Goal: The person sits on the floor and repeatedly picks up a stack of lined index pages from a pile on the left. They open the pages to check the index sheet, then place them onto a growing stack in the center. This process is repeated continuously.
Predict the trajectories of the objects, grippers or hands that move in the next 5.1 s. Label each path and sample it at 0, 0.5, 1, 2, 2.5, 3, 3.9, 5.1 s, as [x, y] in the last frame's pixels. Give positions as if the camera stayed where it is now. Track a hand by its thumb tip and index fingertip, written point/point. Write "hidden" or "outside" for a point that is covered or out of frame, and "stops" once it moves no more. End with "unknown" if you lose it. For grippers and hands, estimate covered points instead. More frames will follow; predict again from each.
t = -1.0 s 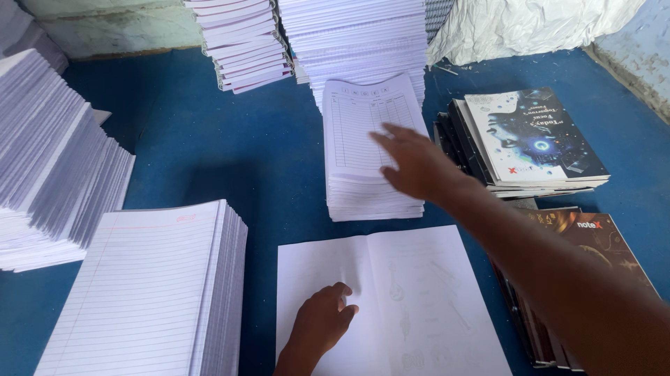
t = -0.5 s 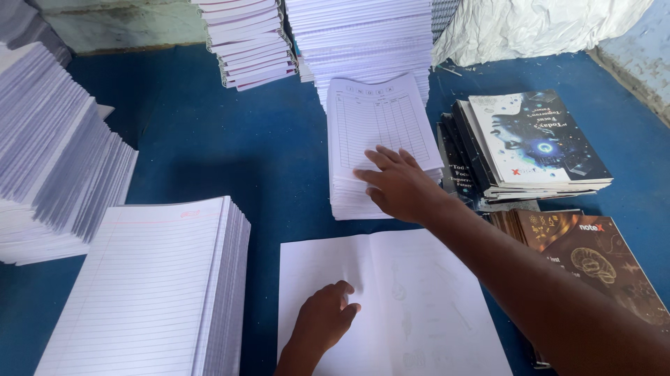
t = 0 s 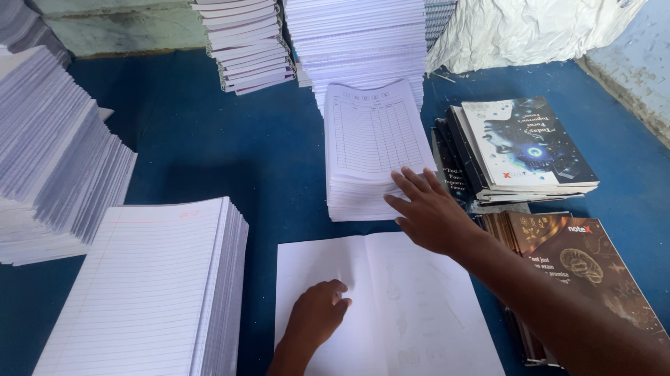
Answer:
left hand: [347, 302]/[343, 291] [296, 282]/[291, 260] [297, 281]/[287, 255] [297, 282]/[298, 262] [302, 279]/[299, 267] [295, 287]/[277, 266] [294, 285]/[289, 263] [295, 283]/[292, 268]
right hand: [401, 220]/[386, 195] [429, 294]/[414, 262] [440, 315]/[429, 276] [440, 320]/[436, 260] [438, 318]/[434, 262] [437, 317]/[435, 263] [439, 317]/[435, 263] [331, 294]/[330, 259]

